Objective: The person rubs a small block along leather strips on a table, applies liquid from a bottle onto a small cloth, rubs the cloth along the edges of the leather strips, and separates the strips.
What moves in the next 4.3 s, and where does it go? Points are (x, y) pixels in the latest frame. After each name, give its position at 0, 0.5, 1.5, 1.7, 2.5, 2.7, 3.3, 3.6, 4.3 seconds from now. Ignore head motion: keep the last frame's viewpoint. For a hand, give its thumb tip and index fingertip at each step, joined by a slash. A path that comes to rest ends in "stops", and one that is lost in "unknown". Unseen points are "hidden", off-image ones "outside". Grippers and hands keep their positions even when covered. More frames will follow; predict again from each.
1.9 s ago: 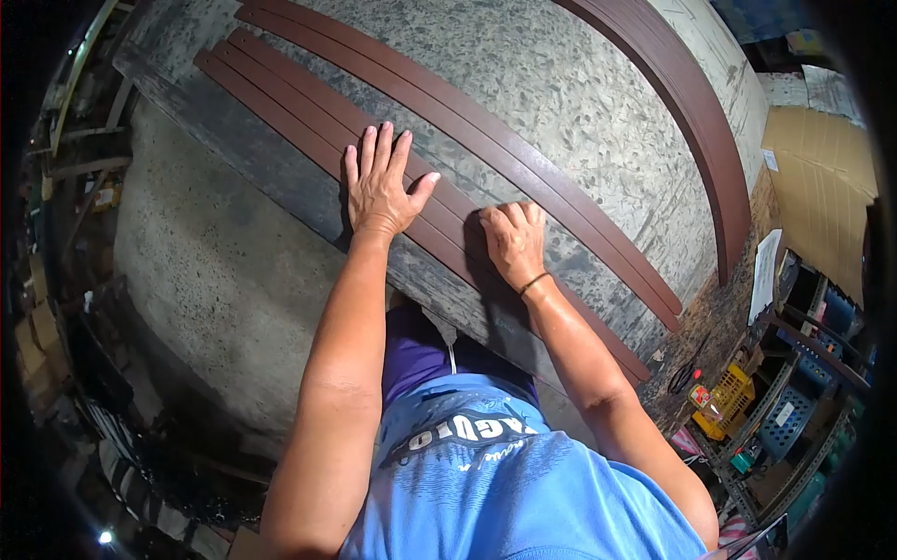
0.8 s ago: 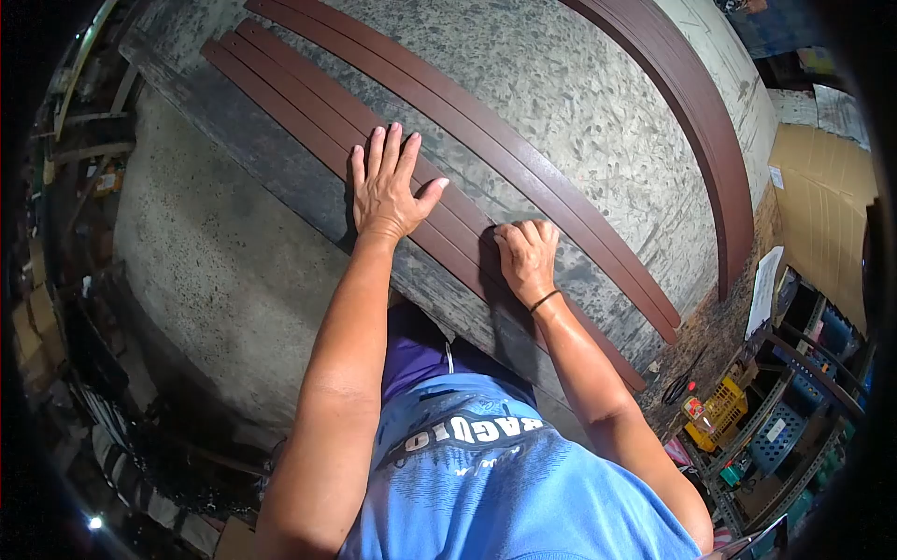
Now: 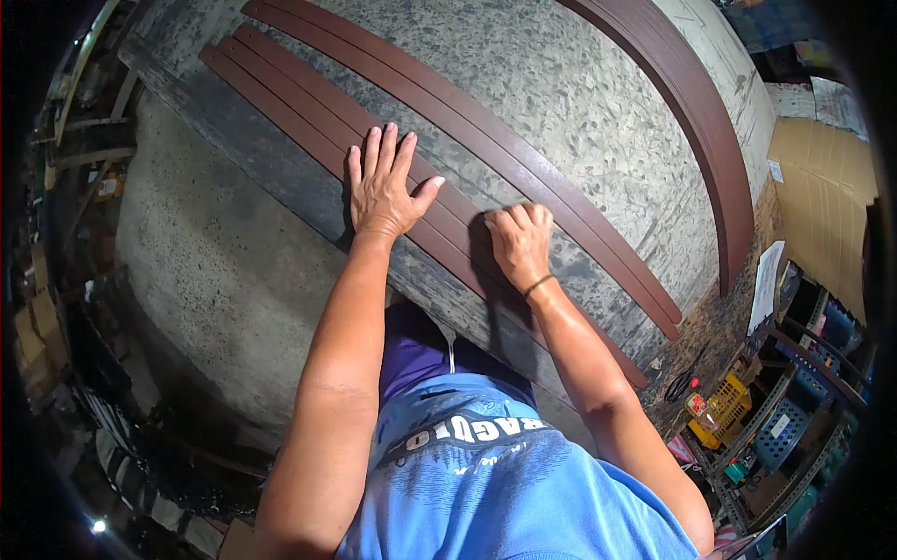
small dark block: (488, 216) (485, 218) (481, 212) (496, 226) (488, 215) (490, 220) (619, 312) (597, 305) (600, 303)
long brown leather strip: (454, 200) (454, 200) (454, 200) (454, 200) (454, 200) (454, 200) (454, 200) (474, 232) (469, 224)
left hand: (437, 179)/(413, 132) (435, 178)/(412, 132) (435, 178)/(412, 131) (435, 178)/(412, 131) (434, 179)/(412, 133) (435, 180)/(412, 133) (437, 191)/(426, 149) (477, 232)/(477, 197) (488, 212)/(480, 207)
right hand: (495, 226)/(493, 218) (489, 226)/(488, 220) (487, 221)/(487, 216) (495, 232)/(495, 226) (491, 223)/(493, 219) (495, 227)/(495, 221) (617, 313)/(617, 310) (600, 305)/(602, 303) (600, 304)/(603, 302)

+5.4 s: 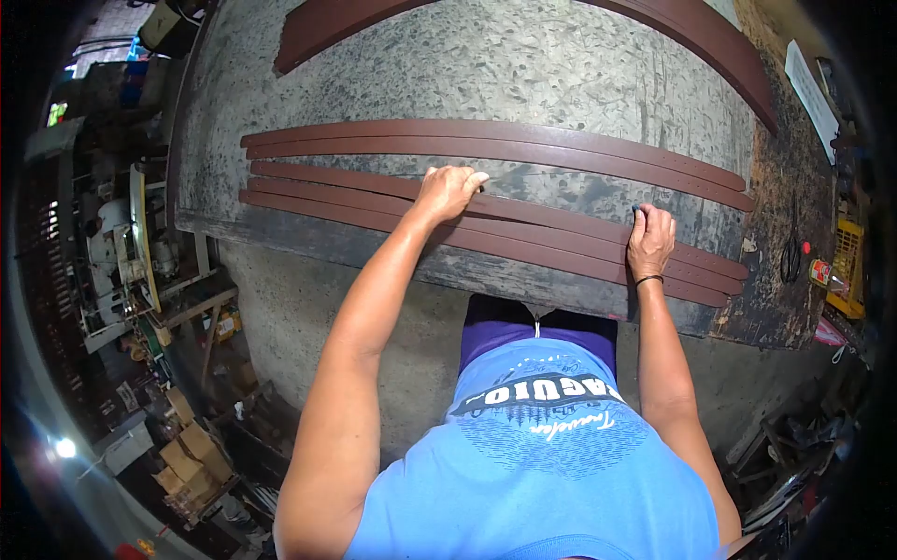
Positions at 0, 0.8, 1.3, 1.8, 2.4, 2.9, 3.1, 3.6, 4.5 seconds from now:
small dark block: (638, 210) (640, 210) (496, 199) (473, 192) (481, 194) (487, 196) (470, 192) (482, 195) (484, 198)
long brown leather strip: (505, 209) (498, 205) (482, 200) stops
left hand: (485, 175)/(470, 188) (433, 162)/(417, 150) (447, 178)/(391, 152) unknown
right hand: (639, 212)/(642, 207) (638, 212)/(642, 205) (500, 203)/(495, 197) (480, 198)/(475, 193) (487, 199)/(484, 196) (491, 201)/(487, 196) (477, 195)/(472, 191) (485, 201)/(484, 196) (487, 202)/(485, 198)

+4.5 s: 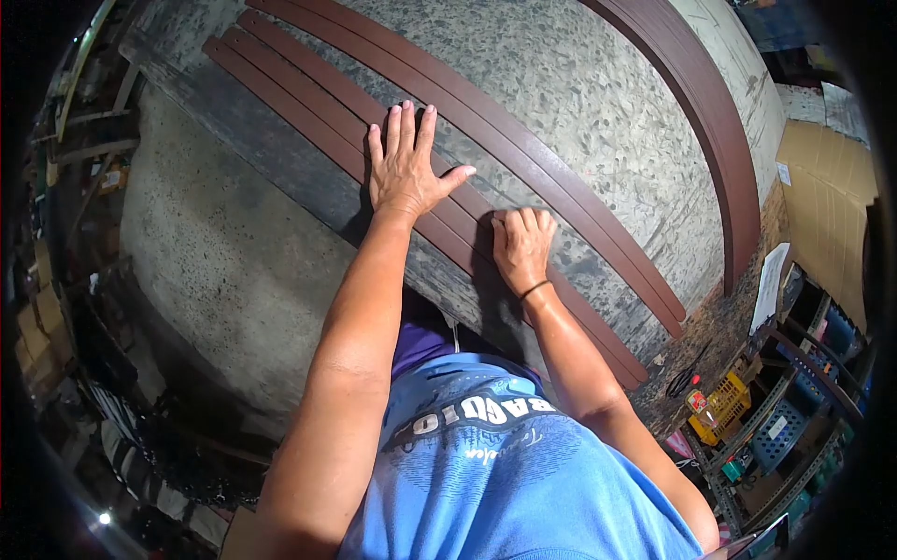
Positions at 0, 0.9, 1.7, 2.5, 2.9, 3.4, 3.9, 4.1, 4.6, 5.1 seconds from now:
small dark block: (496, 216) (512, 231) (487, 200) (494, 208) (485, 195) (502, 215) (492, 205) (490, 204) (622, 305) (524, 356)
right hand: (496, 221)/(498, 217) (515, 237)/(516, 232) (492, 213)/(493, 208) (498, 216)/(497, 211) (492, 211)/(491, 204) (504, 222)/(503, 217) (495, 214)/(494, 208) (496, 212)/(493, 208) (620, 306)/(623, 303) (523, 356)/(527, 354)

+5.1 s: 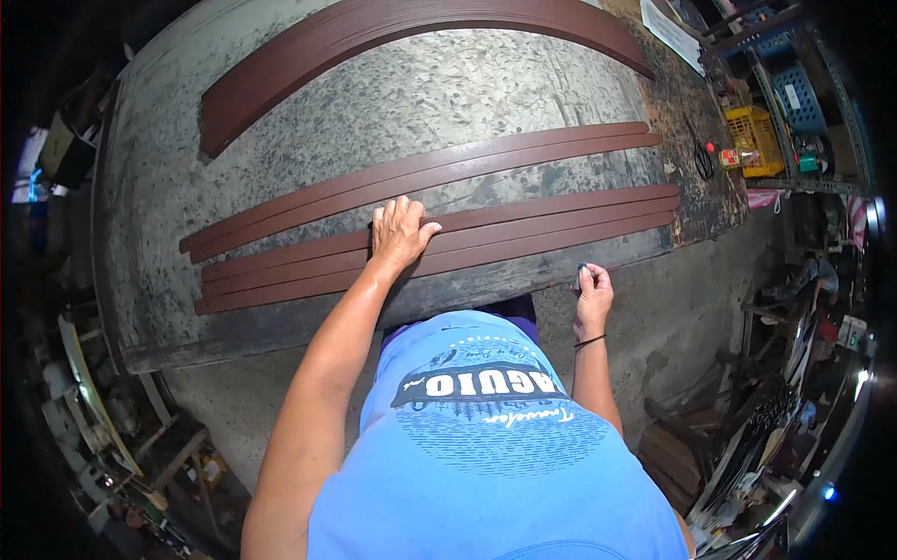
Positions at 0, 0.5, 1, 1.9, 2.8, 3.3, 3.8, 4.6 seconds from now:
small dark block: (582, 269) (534, 200) (534, 199) (535, 198) (534, 199) (536, 199) (490, 212) (481, 214)
long brown leather strip: (455, 220) (462, 229) (466, 238) (468, 233) (465, 226) (461, 222) (452, 221) (457, 231)
left hand: (439, 229)/(420, 218) (457, 223)/(445, 216) (472, 208)/(460, 212) (474, 212)/(454, 216) (408, 228)/(400, 225) (405, 230)/(396, 227) (416, 221)/(374, 194) (432, 240)/(427, 229)
right hand: (580, 269)/(582, 266) (533, 202)/(537, 197) (533, 203)/(538, 196) (534, 202)/(538, 195) (533, 201)/(538, 194) (536, 202)/(541, 194) (500, 211)/(491, 201) (493, 220)/(483, 211)

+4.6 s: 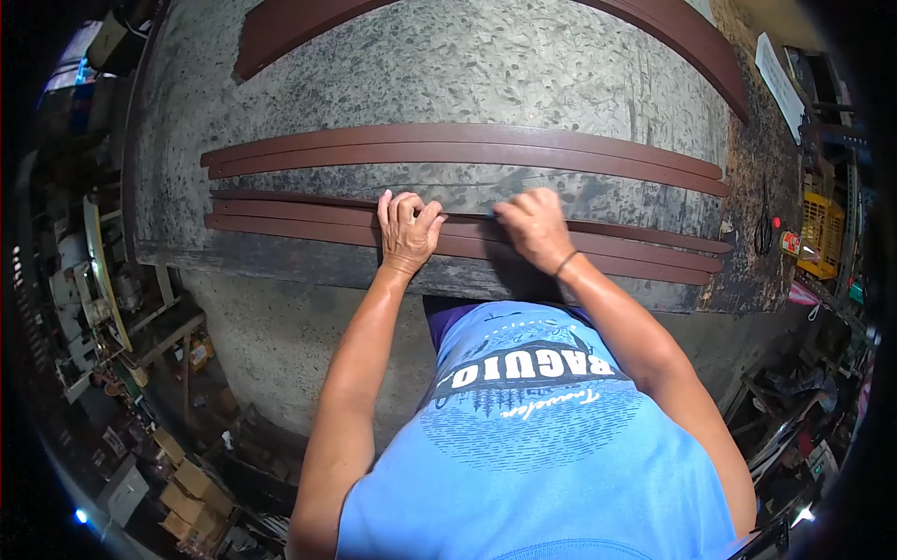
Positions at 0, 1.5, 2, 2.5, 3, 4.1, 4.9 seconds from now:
small dark block: (498, 211) (487, 200) (469, 192) (477, 194) (479, 196) (472, 192) (491, 199)
long brown leather strip: (469, 217) (455, 205) stops
left hand: (441, 219)/(437, 207) (449, 190)/(412, 151) (449, 190)/(411, 152) unknown
right hand: (509, 221)/(500, 210) (494, 205)/(488, 201) (475, 199)/(471, 194) (487, 200)/(479, 194) (486, 202)/(481, 197) (480, 198)/(476, 192) (496, 204)/(490, 199)

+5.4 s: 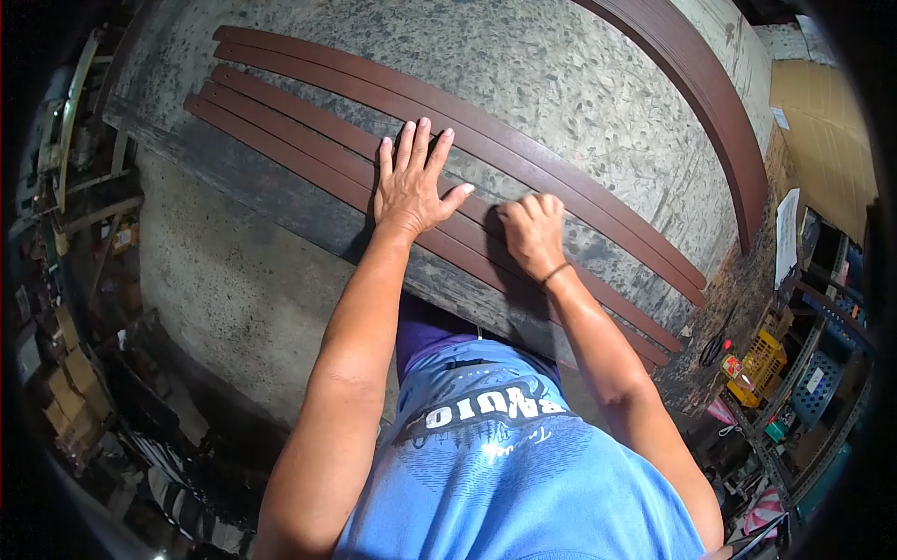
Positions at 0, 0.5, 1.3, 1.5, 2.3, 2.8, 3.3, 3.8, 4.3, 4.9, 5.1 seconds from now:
small dark block: (500, 209) (508, 217) (493, 196) (506, 211) (486, 193) (507, 212) (481, 190) (488, 199) (497, 212) (496, 203) (506, 208)
right hand: (507, 217)/(504, 209) (510, 227)/(508, 219) (494, 203)/(497, 196) (511, 218)/(515, 211) (488, 203)/(488, 196) (504, 216)/(504, 209) (485, 197)/(484, 191) (488, 206)/(492, 200) (498, 215)/(503, 210) (496, 210)/(499, 201) (507, 213)/(511, 206)

